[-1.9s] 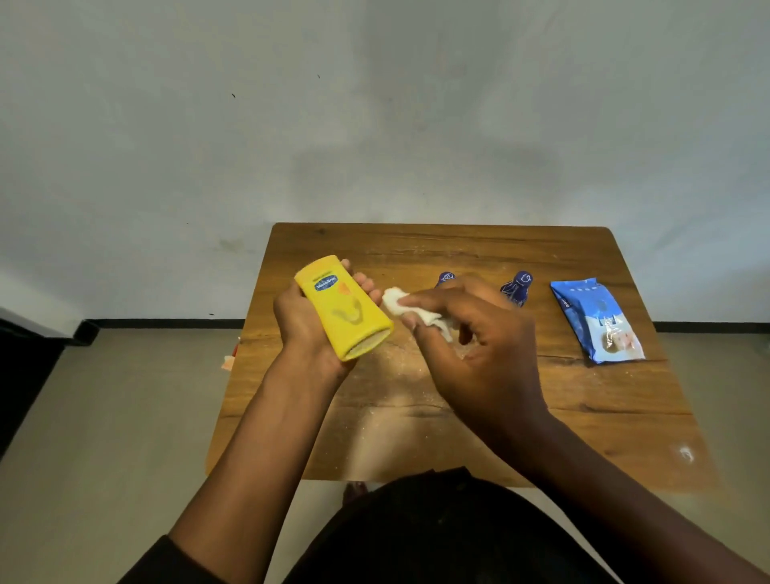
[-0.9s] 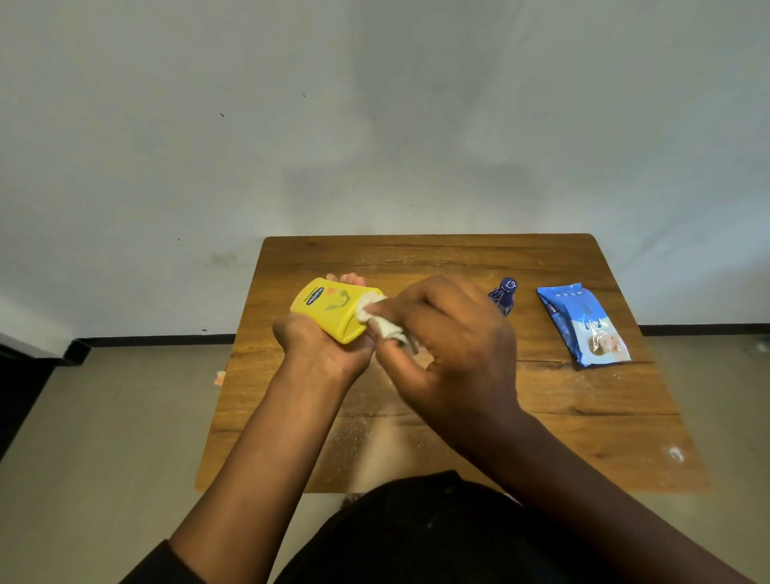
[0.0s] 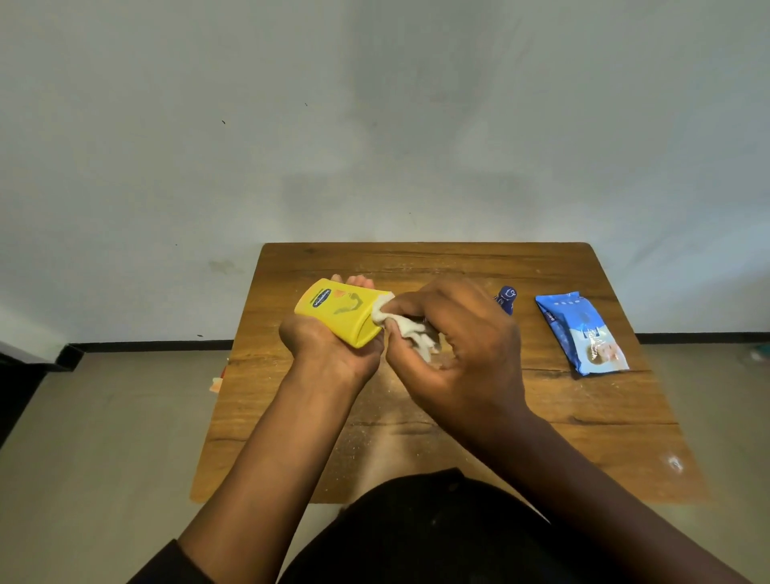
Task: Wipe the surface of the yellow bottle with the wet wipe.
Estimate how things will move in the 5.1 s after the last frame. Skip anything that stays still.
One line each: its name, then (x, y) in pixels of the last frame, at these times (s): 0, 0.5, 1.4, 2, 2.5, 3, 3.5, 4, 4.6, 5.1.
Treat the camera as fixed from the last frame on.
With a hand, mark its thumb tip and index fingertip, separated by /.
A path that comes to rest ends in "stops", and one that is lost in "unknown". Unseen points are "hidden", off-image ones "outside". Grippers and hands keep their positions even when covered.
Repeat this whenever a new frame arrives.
yellow lotion bottle: (343, 311) (347, 312) (360, 316) (410, 315) (408, 311) (396, 332) (400, 345) (396, 342) (399, 354) (380, 342)
white wet wipe: (404, 323) (365, 375) (403, 328) (459, 286) (446, 309) (411, 289) (409, 270) (423, 269) (442, 299) (380, 354)
left hand: (319, 303)/(342, 272) (313, 300)/(335, 278) (282, 260)/(380, 258) (377, 282)/(430, 287) (381, 286)/(422, 293) (342, 257)/(417, 291) (353, 260)/(410, 304) (351, 259)/(398, 326) (355, 275)/(415, 333) (337, 268)/(416, 296)
right hand: (395, 322)/(392, 307) (363, 369)/(359, 355) (412, 328)/(398, 314) (447, 288)/(444, 275) (426, 314)/(416, 299) (424, 314)/(410, 289) (434, 290)/(421, 269) (453, 286)/(438, 264) (447, 302)/(436, 275) (403, 362)/(383, 343)

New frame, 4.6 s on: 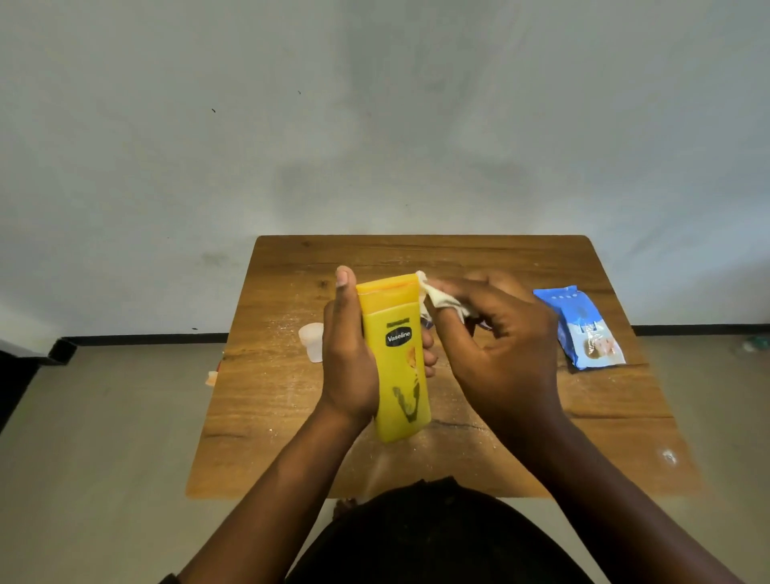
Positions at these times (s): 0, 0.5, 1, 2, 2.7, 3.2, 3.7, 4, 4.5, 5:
yellow lotion bottle: (396, 355) (376, 342) (358, 332) (352, 289) (363, 298) (368, 287) (378, 300) (408, 315) (419, 345) (420, 338)
white wet wipe: (440, 297) (376, 355) (355, 348) (459, 302) (391, 318) (387, 335) (391, 340) (413, 265) (421, 270) (435, 272)
left hand: (350, 273)/(412, 335) (332, 266)/(414, 294) (309, 261)/(384, 288) (309, 246)/(368, 235) (318, 256)/(384, 252) (321, 245)/(390, 243) (332, 256)/(403, 253) (374, 262)/(440, 264) (378, 279)/(448, 278) (400, 270)/(449, 276)
right hand: (445, 301)/(434, 274) (400, 363)/(379, 343) (379, 360)/(359, 337) (439, 305)/(454, 284) (401, 335)/(395, 319) (398, 347)/(389, 334) (403, 350)/(394, 338) (426, 267)/(426, 253) (429, 283)/(430, 261) (437, 276)/(444, 257)

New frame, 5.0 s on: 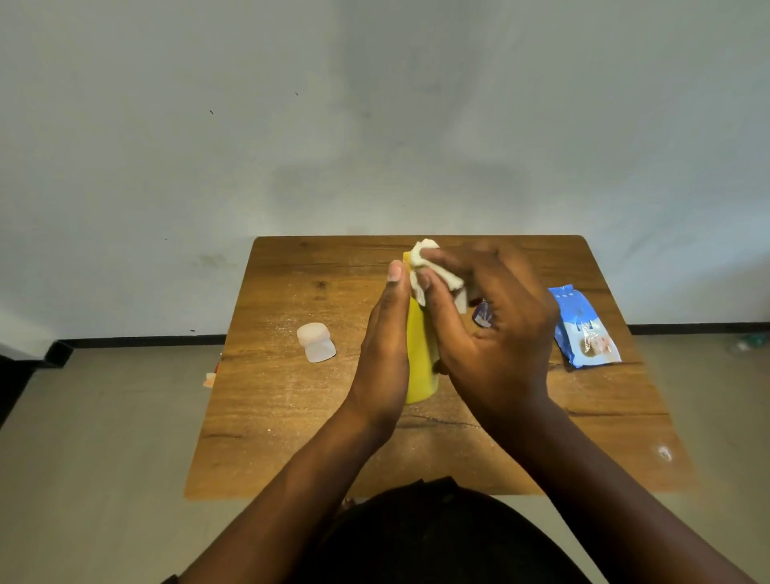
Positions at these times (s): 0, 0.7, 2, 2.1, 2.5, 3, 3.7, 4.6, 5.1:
yellow lotion bottle: (419, 335) (411, 329) (400, 307) (405, 327) (391, 311) (388, 312) (380, 324) (363, 339) (367, 343)
white wet wipe: (433, 270) (426, 275) (398, 326) (404, 314) (393, 335) (390, 324) (387, 331) (358, 288) (370, 267)
left hand: (399, 268)/(446, 274) (385, 281)/(434, 277) (343, 268)/(414, 274) (352, 268)/(427, 279) (358, 264)/(403, 280) (357, 260)/(399, 286) (345, 260)/(390, 285) (349, 269)/(401, 318) (366, 277)/(392, 352)
right hand: (435, 273)/(442, 254) (440, 296)/(434, 267) (409, 341)/(388, 309) (415, 325)/(401, 298) (413, 347)/(393, 323) (416, 338)/(396, 317) (412, 342)/(391, 324) (392, 308)/(369, 282) (401, 289)/(379, 261)

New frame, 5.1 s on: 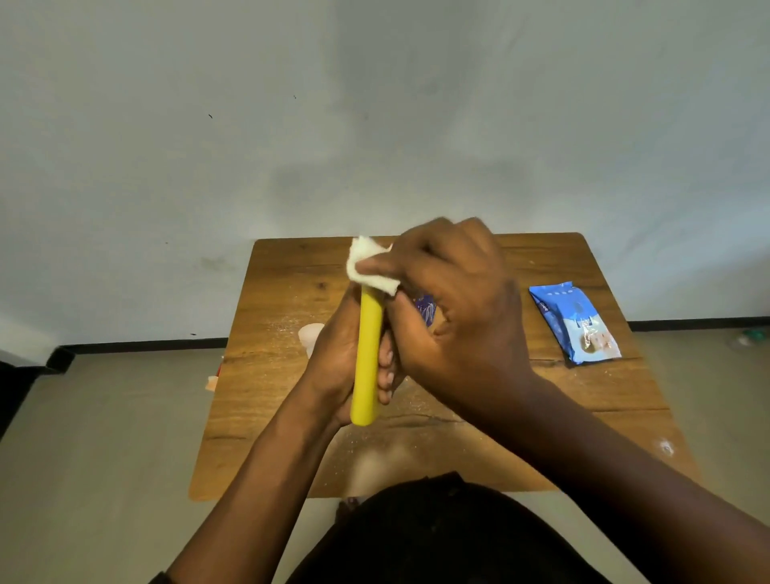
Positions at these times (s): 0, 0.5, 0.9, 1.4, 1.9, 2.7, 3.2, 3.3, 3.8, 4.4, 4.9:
yellow lotion bottle: hidden hidden hidden hidden (371, 297) (272, 313) (242, 282) (250, 266) (315, 273) (342, 308) (350, 304)
white wet wipe: (369, 265) (405, 265) (423, 273) (427, 289) (373, 321) (369, 332) (374, 357) (381, 354) (396, 350) (414, 355) (427, 350)
left hand: (366, 275)/(393, 349) (371, 273)/(398, 325) (368, 266)/(421, 328) (378, 273)/(404, 343) (349, 273)/(401, 283) (326, 304)/(358, 288) (294, 276)/(310, 270) (299, 263)/(305, 259) (350, 294)/(350, 278) (357, 328)/(354, 314) (376, 327)/(367, 291)
right hand: (401, 286)/(379, 259) (423, 283)/(408, 259) (420, 282)/(404, 268) (421, 299)/(410, 292) (391, 337)/(372, 321) (383, 342)/(369, 323) (375, 366)/(365, 350) (381, 362)/(373, 347) (396, 360)/(390, 344) (412, 362)/(408, 345) (425, 356)/(422, 338)

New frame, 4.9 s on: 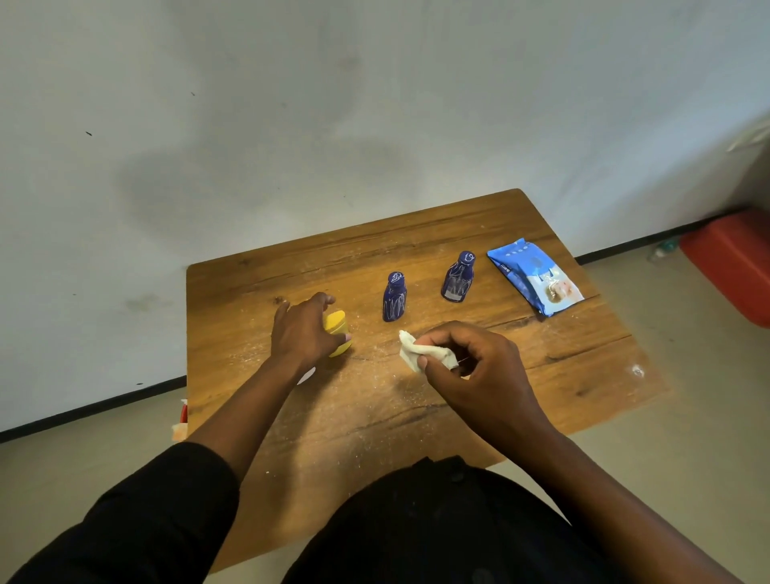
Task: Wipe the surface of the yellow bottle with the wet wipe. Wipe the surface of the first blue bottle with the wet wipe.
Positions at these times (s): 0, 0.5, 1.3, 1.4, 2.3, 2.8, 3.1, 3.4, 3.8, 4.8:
yellow lotion bottle: (337, 332) (398, 319) (398, 319) (398, 319) hidden hidden hidden hidden hidden hidden
white wet wipe: (425, 353) (475, 338) (505, 297) (494, 290) (399, 304) (385, 284) (382, 383) (377, 310) (375, 321) (394, 417)
dark blue plastic bottle: (395, 297) (395, 297) (444, 308) (439, 320) (414, 365) (400, 362) (383, 353) (394, 371) (394, 381) (334, 345)
left hand: (352, 333)/(333, 298) (400, 292)/(385, 265) (424, 267)/(415, 272) (425, 257)/(416, 267) (372, 267)/(394, 294) (362, 254)/(386, 271) (347, 249)/(372, 276) (358, 262)/(398, 296) (370, 271)/(395, 297) (253, 264)/(322, 280)
right hand: (423, 360)/(416, 342) (474, 345)/(472, 327) (509, 299)/(512, 280) (499, 291)/(502, 271) (412, 321)/(404, 297) (403, 299)/(392, 277) (408, 382)/(388, 372) (399, 328)/(382, 305) (400, 331)/(377, 311) (417, 403)/(399, 405)

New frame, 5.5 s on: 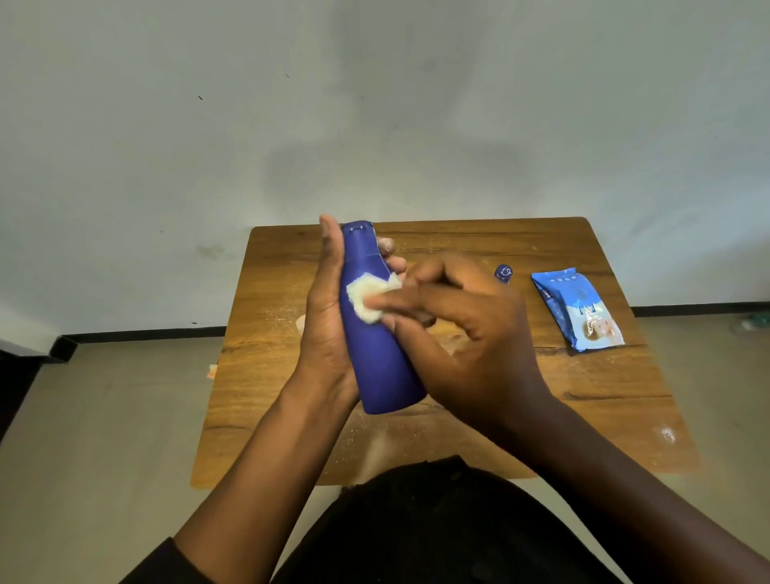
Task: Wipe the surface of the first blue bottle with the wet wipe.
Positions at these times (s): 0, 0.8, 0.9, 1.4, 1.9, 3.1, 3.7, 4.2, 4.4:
white wet wipe: (372, 295) (376, 246) (362, 265) (392, 242) (391, 314) (433, 356) (393, 321) (373, 370) (379, 356)
dark blue plastic bottle: (377, 325) (390, 340) (378, 335) (396, 336) (368, 321) (368, 275) (369, 309) (369, 310) (381, 313)
left hand: (331, 220)/(394, 254) (363, 249)/(402, 261) (352, 235)/(389, 256) (365, 242)/(408, 272) (326, 224)/(382, 255) (275, 235)/(359, 227) (306, 249)/(387, 267) (316, 260)/(394, 277) (328, 254)/(408, 275)
right hand: (396, 313)/(381, 292) (407, 267)/(393, 243) (399, 285)/(384, 265) (419, 267)/(410, 243) (416, 328)/(402, 312) (424, 314)/(423, 294) (426, 325)/(387, 310) (387, 377)/(373, 362) (391, 349)/(385, 334)

